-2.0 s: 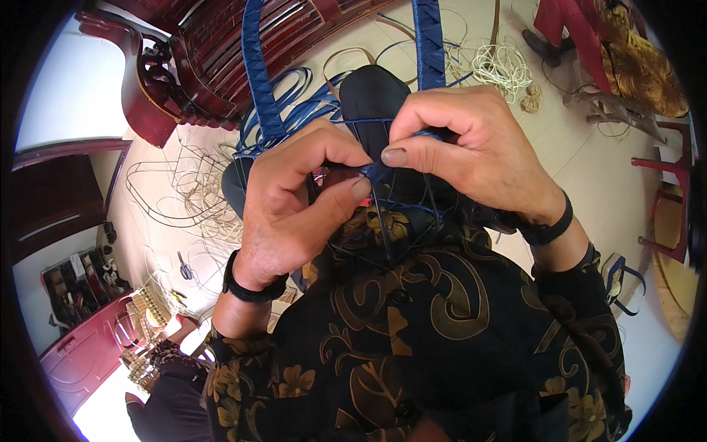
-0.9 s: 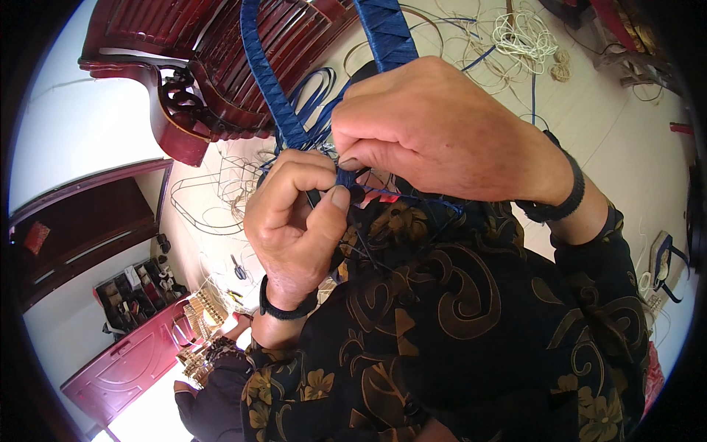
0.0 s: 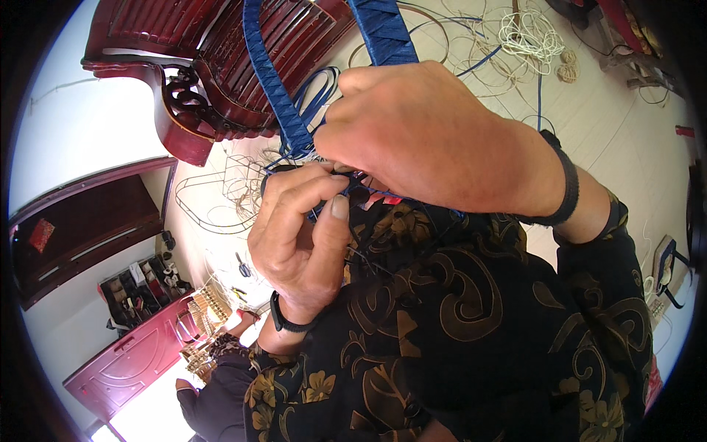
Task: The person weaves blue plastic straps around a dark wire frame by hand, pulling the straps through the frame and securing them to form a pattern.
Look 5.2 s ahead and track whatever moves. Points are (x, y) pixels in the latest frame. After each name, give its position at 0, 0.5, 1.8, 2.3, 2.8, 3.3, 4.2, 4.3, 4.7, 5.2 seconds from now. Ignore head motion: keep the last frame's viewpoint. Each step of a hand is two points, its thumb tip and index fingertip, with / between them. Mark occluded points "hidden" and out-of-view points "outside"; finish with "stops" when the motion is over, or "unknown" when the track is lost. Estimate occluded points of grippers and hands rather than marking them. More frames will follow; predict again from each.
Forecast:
wire basket frame with blue wrapped handle: (353, 144) (371, 151) (381, 161) (383, 146) (393, 149) (373, 163) (372, 156) (371, 156) (366, 155) (376, 145)
long blue plastic strap: (345, 177) (388, 140) (520, 208) (538, 175) (426, 211) (369, 187) (371, 176) (368, 174) (360, 172) (361, 163)
left hand: (339, 201)/(338, 181) (339, 198)/(346, 186) (344, 192)/(343, 182) (333, 171)/(335, 167) (344, 181)/(346, 175) (345, 188)/(344, 178) (353, 215)/(342, 178) (353, 216)/(342, 179) (352, 194)/(342, 176) (337, 198)/(329, 172)
right hand: (366, 158)/(364, 150) (400, 201)/(393, 183) (646, 339)/(659, 300) unknown

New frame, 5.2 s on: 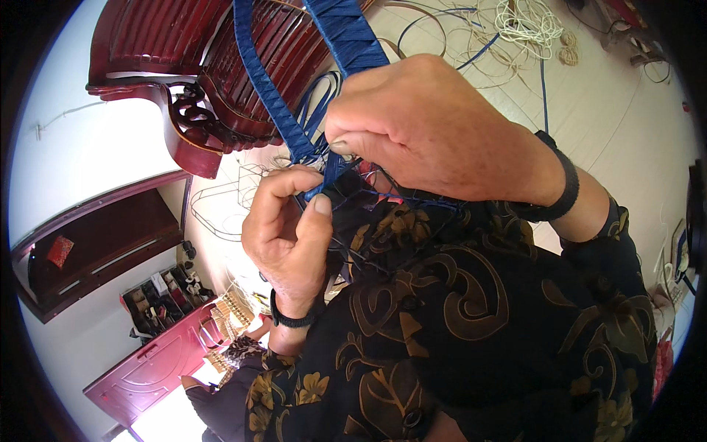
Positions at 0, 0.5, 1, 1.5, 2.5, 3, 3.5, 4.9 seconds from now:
wire basket frame with blue wrapped handle: (353, 149) (353, 153) (344, 147) (348, 141) (363, 149) (367, 151) (363, 154) (381, 140)
long blue plastic strap: (333, 169) (350, 190) (341, 184) (332, 169) (352, 188) (353, 193) (387, 209) (464, 229)
left hand: (320, 203)/(309, 180) (327, 205)/(310, 186) (324, 202)/(314, 195) (330, 200)/(313, 181) (329, 193)/(343, 191) (331, 191)/(347, 199) (342, 191)/(345, 205) (340, 169)/(345, 188)
right hand: (356, 143)/(362, 138) (390, 189)/(382, 175) (379, 167)/(373, 158) (358, 142)/(356, 136) (383, 194)/(371, 179) (373, 198)/(369, 188) (410, 232)/(419, 215) (670, 126)/(667, 112)

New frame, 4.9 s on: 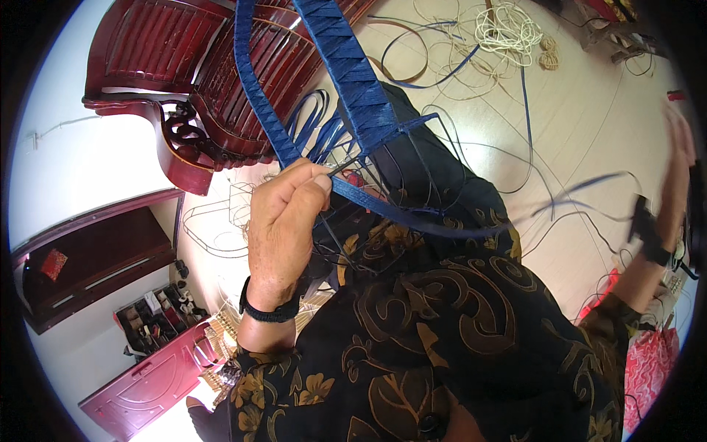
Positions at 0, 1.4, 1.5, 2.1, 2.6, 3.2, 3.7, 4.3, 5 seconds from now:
wire basket frame with blue wrapped handle: (359, 149) (358, 153) (359, 152) (342, 149) (334, 150) (336, 143) (349, 145) (332, 169) (326, 159)
long blue plastic strap: (442, 230) (350, 185) (350, 185) (336, 163) (326, 160) (332, 122) (414, 115) (414, 134) (391, 143)
left hand: (322, 177)/(327, 196) (318, 208)/(300, 186) (318, 207)/(301, 185) (309, 200)/(298, 188) (321, 185)/(309, 174) (316, 170)/(313, 155) (316, 173)/(316, 155) (297, 214)/(293, 194) (297, 194)/(312, 194)
right hand: (648, 112)/(645, 99) (397, 194)/(382, 177) (398, 195)/(383, 178) (363, 151)/(362, 139) (344, 132)/(356, 133) (349, 122)/(334, 111) (380, 205)/(389, 199) (379, 243)/(382, 225) (352, 215)/(347, 188)

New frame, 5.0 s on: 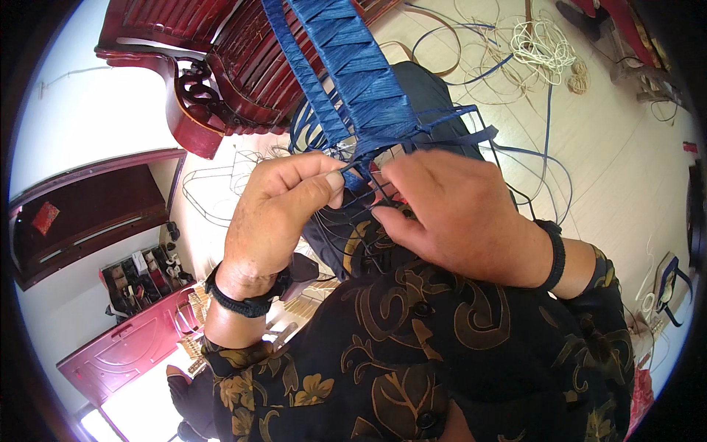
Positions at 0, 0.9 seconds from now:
long blue plastic strap: (442, 140) (370, 185)

